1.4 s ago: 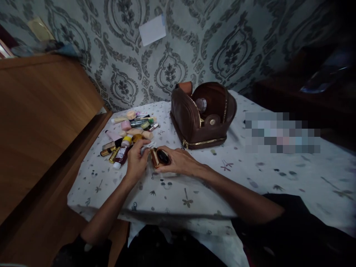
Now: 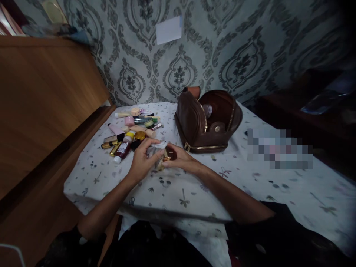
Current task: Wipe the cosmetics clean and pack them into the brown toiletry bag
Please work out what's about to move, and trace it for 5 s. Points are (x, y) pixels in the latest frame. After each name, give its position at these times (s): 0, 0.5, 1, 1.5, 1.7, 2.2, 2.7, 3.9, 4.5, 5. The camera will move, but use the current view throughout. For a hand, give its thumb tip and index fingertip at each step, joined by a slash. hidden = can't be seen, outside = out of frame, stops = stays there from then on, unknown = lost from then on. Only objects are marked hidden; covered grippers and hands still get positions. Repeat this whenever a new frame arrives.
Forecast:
square gold perfume bottle: (166, 156) (163, 157) (165, 149) (166, 146) (168, 147) (167, 148) (197, 115) (214, 110) (210, 120) (212, 121)
white wipe: (159, 151) (157, 149) (148, 158) (162, 159) (163, 160) (150, 158) (156, 149) (161, 157) stops
left hand: (162, 149)/(161, 145) (156, 149)/(160, 146) (150, 150)/(152, 146) (158, 160)/(166, 156) (161, 158)/(170, 154) (153, 151)/(155, 147) (158, 141)/(156, 137) (162, 154)/(161, 152) stops
right hand: (161, 164)/(160, 150) (162, 166)/(158, 152) (170, 153)/(162, 146) (170, 154)/(165, 141) (167, 161)/(163, 144) (171, 161)/(166, 139) (196, 134)/(200, 102) (221, 119)/(209, 105) (219, 115)/(209, 115) (219, 115)/(212, 115)

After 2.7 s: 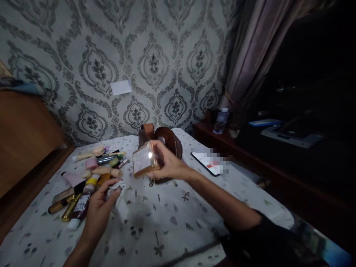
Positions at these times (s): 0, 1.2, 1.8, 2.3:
square gold perfume bottle: (145, 159) (165, 142) (165, 150) (166, 150)
white wipe: (120, 194) (128, 199) stops
left hand: (120, 186)/(119, 181) (128, 196)/(128, 192) stops
right hand: (147, 177)/(146, 148) (171, 149)/(161, 138) (169, 145)/(163, 146) (169, 145)/(165, 146)

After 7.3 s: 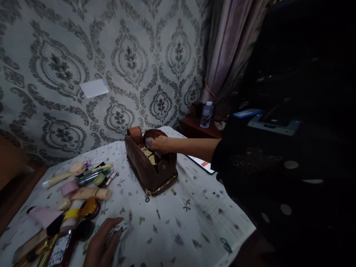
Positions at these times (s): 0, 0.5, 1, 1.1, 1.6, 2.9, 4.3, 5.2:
white wipe: (121, 232) (121, 231) (121, 231) (120, 231) (121, 231) (119, 227) (100, 234) (79, 233)
pink jar: (70, 188) (70, 188) (70, 188) (70, 188) (70, 188) (70, 188) (63, 192) (89, 205)
left hand: (120, 232)/(123, 221) (120, 231)/(122, 221) (120, 231)/(122, 220) (121, 231)/(122, 221) (120, 231)/(122, 221) (118, 229)/(123, 221) (94, 244)/(101, 236) (73, 246)/(86, 234)
right hand: (158, 149)/(154, 149) (150, 157)/(146, 157) (149, 159)/(146, 159) (149, 157)/(147, 155) (155, 159)/(150, 158) (163, 168)/(151, 170) (64, 195)/(68, 186) (86, 216)/(93, 187)

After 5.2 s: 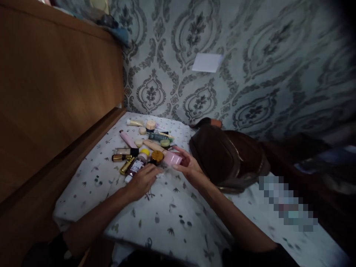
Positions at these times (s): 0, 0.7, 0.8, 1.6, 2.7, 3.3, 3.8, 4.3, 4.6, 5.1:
white wipe: (160, 171) (180, 185) (180, 186) (165, 190) (169, 195) (163, 184) (164, 200) (171, 202) (166, 197) (165, 186)
pink jar: (174, 159) (180, 182) (180, 186) (175, 183) (177, 186) (174, 193) (182, 188) (180, 181) (180, 188) (173, 191)
left hand: (155, 175)/(163, 175) (179, 192)/(186, 192) (179, 183)/(185, 183) (164, 191)/(166, 184) (164, 197)/(173, 190) (167, 179)/(168, 179) (174, 187)/(168, 181) (179, 195)/(167, 187) (171, 188)/(163, 183) (167, 184)/(168, 182)
right hand: (172, 165)/(172, 147) (169, 194)/(176, 162) (169, 194)/(176, 163) (167, 192)/(170, 176) (168, 196)/(173, 175) (173, 204)/(170, 183) (183, 199)/(178, 178) (175, 189)/(179, 172) (173, 194)/(173, 175) (166, 204)/(166, 183)

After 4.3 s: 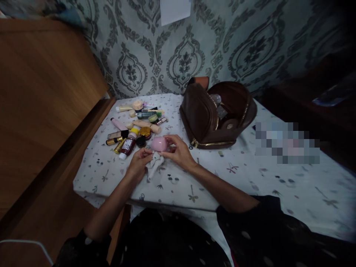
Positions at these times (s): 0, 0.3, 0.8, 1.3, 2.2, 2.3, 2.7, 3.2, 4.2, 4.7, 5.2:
white wipe: (154, 163) (149, 160) (149, 153) (159, 155) (148, 161) (150, 161) (153, 155) (166, 152) (164, 149) stops
pink jar: (160, 145) (162, 151) (159, 155) (161, 154) (160, 152) (161, 151) (171, 147) (241, 102) (212, 88) (204, 92) (206, 92)
left hand: (158, 155)/(151, 153) (151, 152)/(146, 150) (150, 150)/(152, 149) (157, 163)/(165, 162) (150, 154)/(150, 151) (152, 155)/(151, 151) (155, 147)/(151, 144) (168, 147)/(164, 144) (164, 146)/(160, 145) unknown
right hand: (158, 153)/(162, 138) (158, 158)/(157, 143) (156, 167)/(155, 151) (157, 165)/(155, 151) (155, 163)/(157, 146) (155, 163)/(158, 142) (166, 159)/(166, 136) (234, 112)/(238, 90) (209, 97)/(214, 87) (205, 95)/(205, 95) (207, 94)/(207, 91)

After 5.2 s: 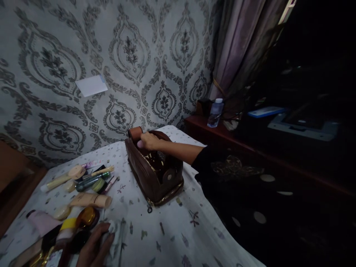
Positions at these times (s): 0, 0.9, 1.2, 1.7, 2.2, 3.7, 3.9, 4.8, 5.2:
white wipe: (116, 237) (112, 252) (110, 248) (96, 228) hidden (100, 226) (95, 230) (93, 247) (92, 259)
navy and peach jar: (77, 173) (77, 173) (77, 173) (77, 173) (74, 174) (109, 232) (107, 239) (112, 226) (114, 225)
left hand: (113, 236)/(111, 228) (111, 235)/(113, 231) (111, 236)/(114, 233) (94, 235)/(101, 233) (101, 240)/(105, 231) (93, 236)/(105, 226) (93, 232)/(100, 230) (96, 240)/(95, 240) (95, 252)/(92, 256)
right hand: (141, 146)/(142, 142) (158, 183)/(158, 183) (147, 172)/(149, 174) (79, 191)/(79, 188) (69, 179)/(72, 168) (105, 251)/(106, 220) (105, 262)/(103, 229) (106, 246)/(114, 221) (109, 244)/(115, 224)

